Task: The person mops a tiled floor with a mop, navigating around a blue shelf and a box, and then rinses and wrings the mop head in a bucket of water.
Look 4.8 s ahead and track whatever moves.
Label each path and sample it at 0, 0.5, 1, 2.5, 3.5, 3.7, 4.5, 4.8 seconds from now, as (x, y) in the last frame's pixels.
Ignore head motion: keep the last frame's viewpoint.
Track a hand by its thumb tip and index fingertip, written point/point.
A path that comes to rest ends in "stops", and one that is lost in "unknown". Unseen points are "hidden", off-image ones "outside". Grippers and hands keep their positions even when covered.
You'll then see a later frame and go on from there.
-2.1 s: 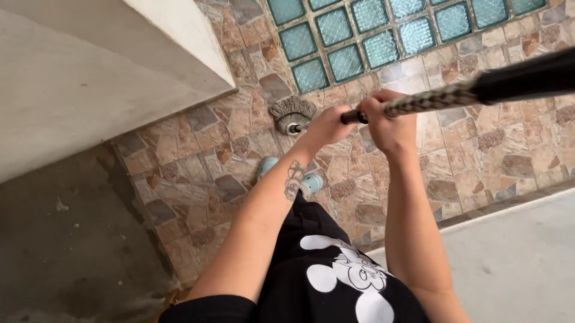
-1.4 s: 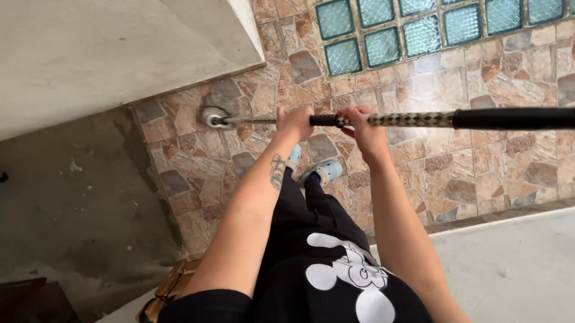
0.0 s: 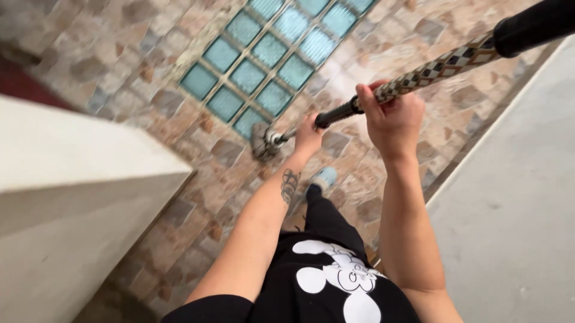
string mop with patterned handle: (334, 115) (437, 22) outside outside outside outside outside outside
left hand: (321, 127)/(321, 115) (417, 41)/(420, 31) outside outside outside outside outside outside
right hand: (361, 88)/(367, 92) (459, 41)/(453, 41) outside outside outside outside outside outside

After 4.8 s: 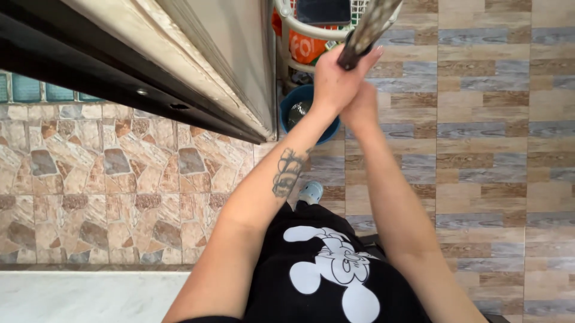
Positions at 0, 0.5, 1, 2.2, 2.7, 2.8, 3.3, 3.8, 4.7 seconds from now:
string mop with patterned handle: (349, 59) (363, 79) (347, 62) (375, 46) (344, 68) (350, 47) (352, 71) (371, 28) (357, 55)
left hand: (380, 55)/(371, 53) (379, 96)/(376, 63) (377, 59)/(366, 58) (406, 64)/(374, 61) (371, 65)/(356, 63) (384, 45)/(376, 34) (375, 83)/(372, 72) (396, 65)/outside (381, 61)/(366, 50)
right hand: (334, 90)/(340, 82) (340, 94)/(342, 81) (326, 94)/(332, 67) (342, 83)/(343, 62) (324, 91)/(331, 70) (326, 82)/(336, 57) (325, 97)/(328, 78) (357, 43)/(352, 42) (316, 67)/(329, 59)

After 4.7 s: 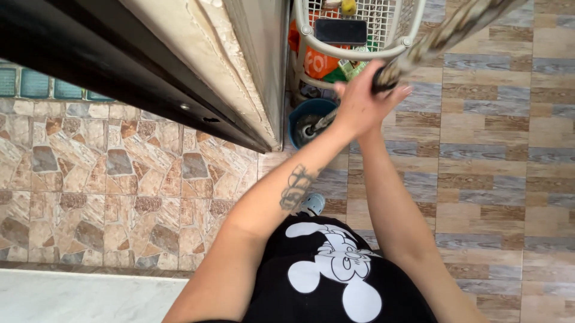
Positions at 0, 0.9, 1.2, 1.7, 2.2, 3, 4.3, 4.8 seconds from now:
string mop with patterned handle: (383, 81) (361, 89) (365, 88) (418, 70) (357, 101) (368, 89) (354, 101) (362, 110)
left hand: (409, 89)/(394, 77) (375, 98)/(360, 79) (393, 90)/(379, 87) (455, 84)/(434, 75) (379, 111)/(361, 94) (356, 108)/(359, 91) (342, 122)/(339, 106) (343, 126)/(339, 109)
right hand: (339, 87)/(352, 80) (349, 108)/(354, 98) (333, 113)/(338, 90) (371, 88)/(388, 73) (329, 112)/(330, 100) (368, 98)/(371, 78) (342, 102)/(360, 95) (367, 110)/(377, 97)

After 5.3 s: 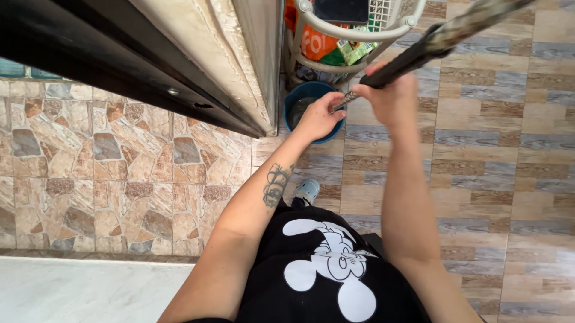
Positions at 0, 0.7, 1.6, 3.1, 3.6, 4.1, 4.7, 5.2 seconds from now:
string mop with patterned handle: (359, 91) (368, 97) (358, 89) (383, 82) (383, 100) (370, 105) (369, 115) (369, 122)
left hand: (345, 112)/(342, 94) (344, 115)/(341, 99) (335, 114)/(331, 99) (351, 112)/(355, 89) (375, 105)/(376, 94) (330, 130)/(329, 116) (327, 118)/(326, 115) (348, 115)/(345, 110)
right hand: (354, 87)/(373, 73) (375, 100)/(381, 88) (365, 85)/(372, 71) (402, 72)/(418, 53) (371, 118)/(373, 107) (378, 99)/(375, 102) (378, 96)/(372, 92) (372, 101)/(374, 86)

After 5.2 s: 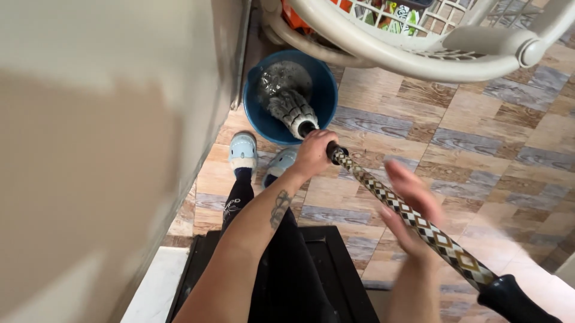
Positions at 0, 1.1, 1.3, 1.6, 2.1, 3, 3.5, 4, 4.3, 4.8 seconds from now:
string mop with patterned handle: (364, 177) (374, 182) (367, 174) (373, 178) (361, 166) (361, 167) (345, 171) (360, 172) (361, 180) (364, 173)
left hand: (336, 152)/(335, 144) (349, 168)/(353, 161) (346, 166)/(352, 161) (359, 160)/(357, 151) (351, 151)/(349, 144) (345, 149)/(342, 140) (335, 157)/(336, 150) (348, 157)/(348, 143) (342, 173)/(345, 168) (353, 147)/(347, 148)
right hand: (383, 210)/(396, 190) (398, 226)/(396, 201) (395, 210)/(394, 215) (444, 205)/(413, 211) (390, 186)/(383, 196) (415, 191)/(396, 206) (354, 210)/(363, 214) (415, 208)/(402, 214) (402, 225)/(400, 224) (429, 209)/(410, 219)

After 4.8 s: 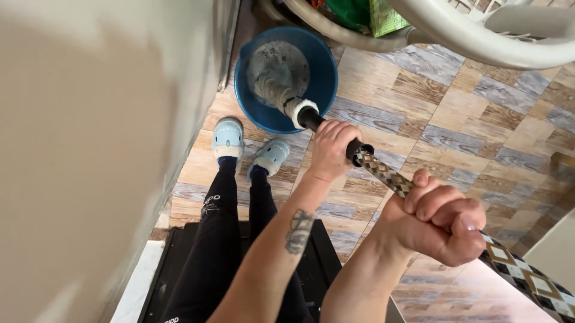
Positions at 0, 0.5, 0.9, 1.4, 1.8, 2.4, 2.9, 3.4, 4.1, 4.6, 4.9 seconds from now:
string mop with patterned handle: (381, 170) (368, 173) (346, 189) (337, 195) (349, 194) (374, 176) (364, 183) (351, 168) (376, 162) (380, 183) (375, 182)
blue plastic bucket: (286, 79) (286, 79) (286, 79) (286, 79) (286, 79) (286, 79) (286, 79) (285, 76) (284, 77) (294, 112) (295, 116)
left hand: (363, 140)/(356, 140) (331, 151)/(317, 124) (321, 129)/(323, 136) (327, 151)/(327, 156) (334, 158)/(328, 164) (299, 90)/(302, 93) (302, 97)/(305, 102) (293, 111)/(295, 108) (297, 132)/(297, 126) (311, 159)/(312, 149) (309, 161)/(311, 152)
right hand: (470, 217)/(441, 226) (444, 221)/(424, 229) (368, 226)/(361, 205) (319, 120)/(320, 123) (300, 113)/(300, 120) (311, 118)/(308, 125) (301, 128)/(303, 131) (298, 116)/(304, 117) (314, 130)/(317, 131) (318, 145)/(322, 145) (314, 144)/(319, 149)

